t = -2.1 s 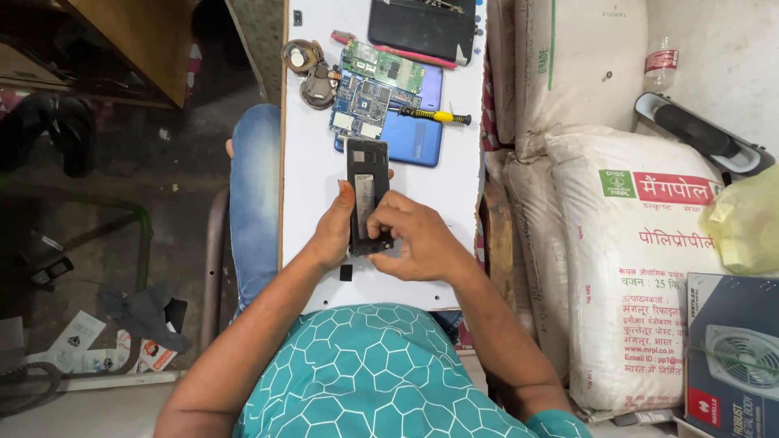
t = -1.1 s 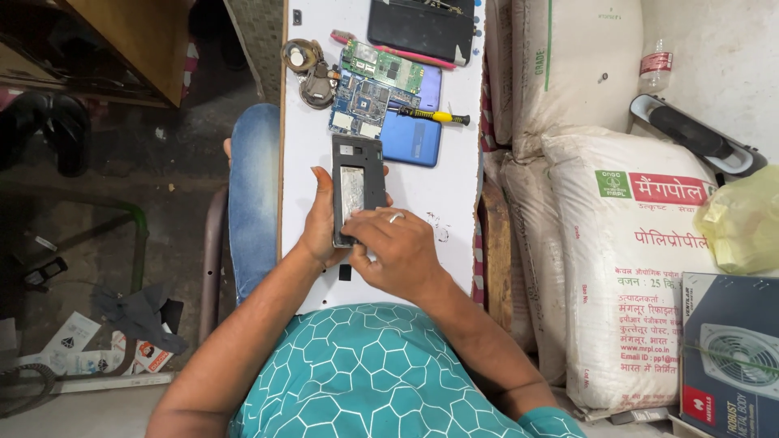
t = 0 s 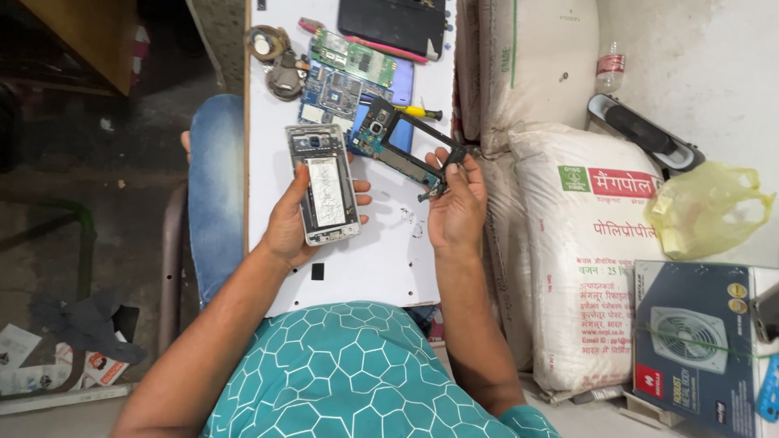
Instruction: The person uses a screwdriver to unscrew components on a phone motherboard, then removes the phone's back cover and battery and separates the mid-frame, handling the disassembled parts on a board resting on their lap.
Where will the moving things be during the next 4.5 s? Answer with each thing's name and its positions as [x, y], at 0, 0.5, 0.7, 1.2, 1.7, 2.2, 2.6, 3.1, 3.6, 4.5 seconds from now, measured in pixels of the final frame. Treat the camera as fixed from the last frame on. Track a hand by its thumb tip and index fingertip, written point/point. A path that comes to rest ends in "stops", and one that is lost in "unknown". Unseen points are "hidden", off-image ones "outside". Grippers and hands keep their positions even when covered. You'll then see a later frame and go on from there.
black phone mid-frame: [408, 146] [404, 150] [396, 153] [355, 185] [334, 188] [336, 206] [339, 207] [332, 198] [337, 195] [333, 182]
narrow teal phone motherboard: [396, 159] [389, 164] [383, 169] [354, 204] [329, 193] [323, 208] [327, 210] [322, 201] [326, 198] [328, 186]
left hand: [298, 166]/[349, 158] [318, 194]/[286, 136] [320, 187]/[290, 125] [379, 236]/[351, 157] [349, 213]/[343, 151] [319, 241]/[362, 168] [330, 247]/[360, 169] [324, 226]/[349, 162] [334, 221]/[346, 160] [344, 206]/[332, 146]
right hand: [453, 160]/[457, 145] [447, 180]/[453, 158] [438, 189]/[445, 159] [411, 211]/[401, 178] [410, 225]/[422, 184] [339, 284]/[344, 236] [349, 279]/[358, 258] [360, 242]/[362, 226] [367, 218]/[369, 202] [366, 220]/[363, 200]

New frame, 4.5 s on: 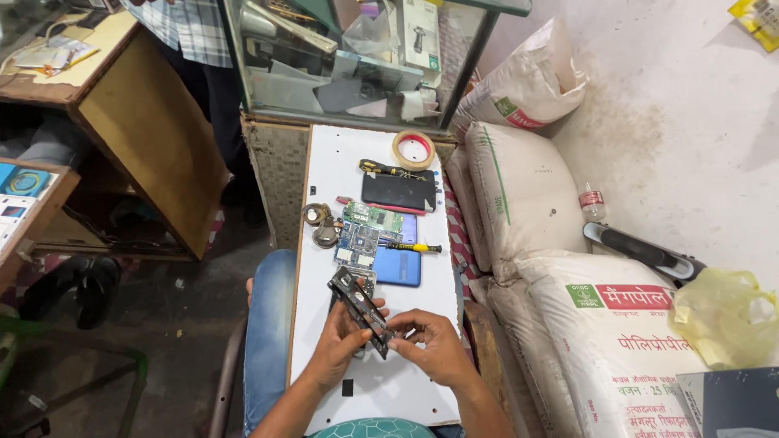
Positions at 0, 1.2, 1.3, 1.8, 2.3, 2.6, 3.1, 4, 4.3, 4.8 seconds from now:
black phone mid-frame: [362, 311] [363, 307] [362, 306] [364, 317] [361, 315] [362, 317] [365, 320] [359, 314] [354, 302] [340, 291]
narrow teal phone motherboard: [357, 315] [357, 327] [356, 327] [360, 335] [362, 330] [364, 331] [366, 334] [371, 317] [400, 292] [416, 277]
left hand: [371, 331]/[360, 282] [371, 327]/[353, 271] [372, 327]/[355, 271] [378, 341]/[364, 279] [386, 344]/[388, 305] [385, 346]/[388, 326] [384, 348]/[390, 316] [378, 330]/[361, 285] [375, 320]/[371, 301] [357, 307]/[351, 289]
right hand: [391, 344]/[388, 325] [375, 361]/[379, 331] [373, 364]/[379, 335] [391, 316]/[389, 304] [369, 309]/[367, 299] [371, 310]/[371, 301] [374, 310]/[373, 300] [390, 326]/[390, 311] [416, 311]/[415, 299] [425, 309]/[428, 290]

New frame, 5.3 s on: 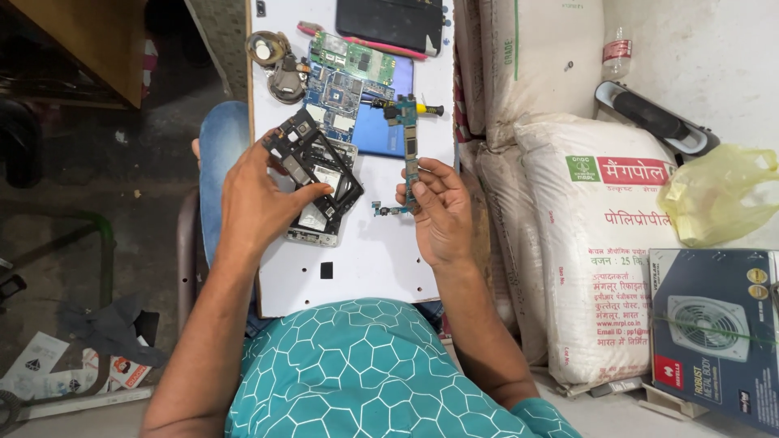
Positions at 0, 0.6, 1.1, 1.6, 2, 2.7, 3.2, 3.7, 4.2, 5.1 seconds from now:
black phone mid-frame: [312, 165] [325, 195] stops
narrow teal phone motherboard: [410, 148] [388, 162] [369, 212] [375, 207] [358, 196] [365, 189] [371, 189] [377, 193] [380, 197] [373, 198]
left hand: [325, 190]/[287, 139] [326, 196]/[274, 123] [370, 239]/[364, 198] [366, 234]/[359, 200] [338, 201]/[339, 187] [342, 199]/[335, 191] [347, 204]/[341, 190] [358, 206]/[355, 188] stops
right hand: [418, 185]/[421, 162] [407, 192]/[405, 174] [403, 206]/[395, 197] [408, 202]/[404, 194] [411, 199]/[416, 165] [389, 195]/[395, 171] [428, 216]/[420, 185] [424, 203]/[427, 183] [427, 200]/[429, 201] [418, 198]/[414, 171]

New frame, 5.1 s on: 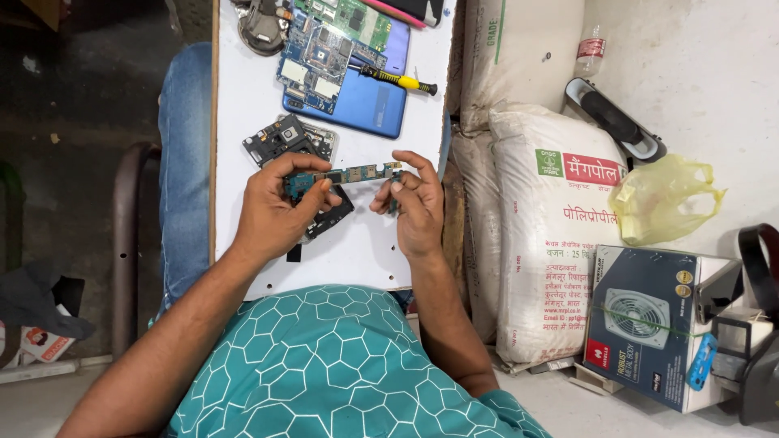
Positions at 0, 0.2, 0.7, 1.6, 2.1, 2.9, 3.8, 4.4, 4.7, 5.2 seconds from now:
narrow teal phone motherboard: [348, 175] [348, 175] [347, 178] [351, 199] [356, 209] [359, 228] [357, 233] [368, 227] [367, 237] [359, 233]
left hand: [327, 184]/[328, 168] [327, 184]/[327, 169] [328, 188]/[328, 173] [336, 214]/[340, 203] [333, 224]/[336, 215] [331, 238]/[335, 232] [353, 249]/[357, 224] [375, 260]/[368, 213] [381, 239]/[389, 199] [370, 229]/[382, 201]
right hand: [395, 179]/[393, 151] [394, 175]/[388, 149] [392, 168]/[386, 150] [397, 176]/[392, 169] [402, 195]/[401, 178] [410, 227]/[417, 206] [405, 199]/[399, 197] [405, 195]/[395, 194] [400, 197]/[385, 197] [399, 205]/[381, 194]

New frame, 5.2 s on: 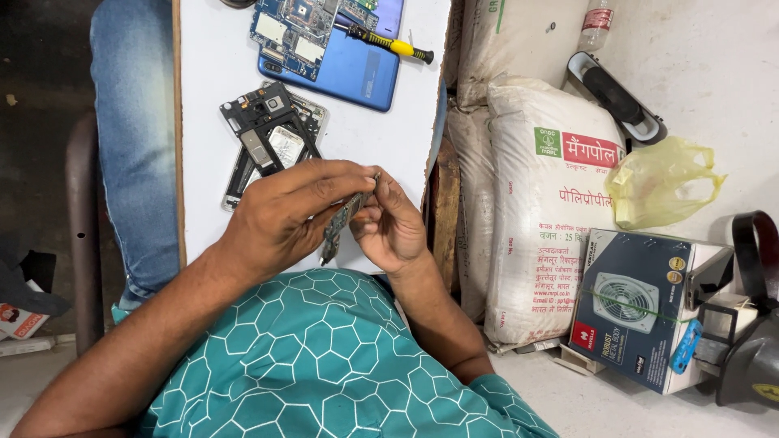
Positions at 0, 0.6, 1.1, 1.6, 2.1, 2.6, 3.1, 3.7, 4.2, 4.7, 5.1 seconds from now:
narrow teal phone motherboard: [346, 214] [343, 213] [345, 214] [343, 217] [324, 222] [330, 228] [342, 244] [362, 278] [355, 285] [356, 286] [355, 278]
left hand: [358, 211]/[370, 181] [354, 208]/[367, 182] [355, 207]/[367, 181] [359, 216]/[369, 186] [346, 229]/[349, 195] [345, 232]/[355, 203] [356, 239]/[369, 212] [369, 259]/[383, 242] [360, 272]/[374, 261] [361, 273]/[373, 264] [360, 266]/[372, 252]
right hand: [389, 184]/[370, 171] [386, 183]/[366, 173] [387, 182]/[366, 171] [391, 187]/[370, 150] [387, 202]/[377, 149] [390, 196]/[373, 174] [396, 194]/[373, 182] [398, 210]/[382, 202] [394, 213]/[379, 212] [394, 217]/[377, 213] [389, 209]/[373, 209]

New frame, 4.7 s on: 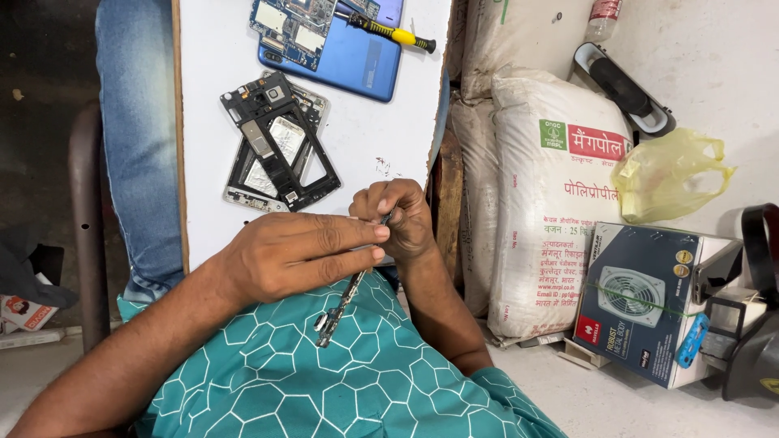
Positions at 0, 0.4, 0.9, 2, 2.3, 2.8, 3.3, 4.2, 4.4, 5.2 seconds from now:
narrow teal phone motherboard: [358, 277] [357, 269] [359, 252] [387, 121] [373, 122] [374, 139] [355, 134] [353, 113] [324, 132] [319, 127]
left hand: [363, 265]/[375, 256] [362, 257]/[373, 244] [358, 237]/[374, 221] [240, 104]/[190, 62] [218, 100]/[194, 55] [246, 127]/[187, 58] [226, 143]/[170, 71] [311, 151]/[287, 76] [305, 138]/[310, 106] [271, 112]/[287, 126]
right hand: [396, 209]/[379, 205] [391, 201]/[375, 201] [391, 191]/[379, 193] [431, 105]/[423, 99] [423, 110]/[418, 105] [419, 128]/[420, 118] [405, 141]/[402, 128] [387, 143]/[400, 132] [367, 157]/[369, 141] [358, 161]/[363, 134]

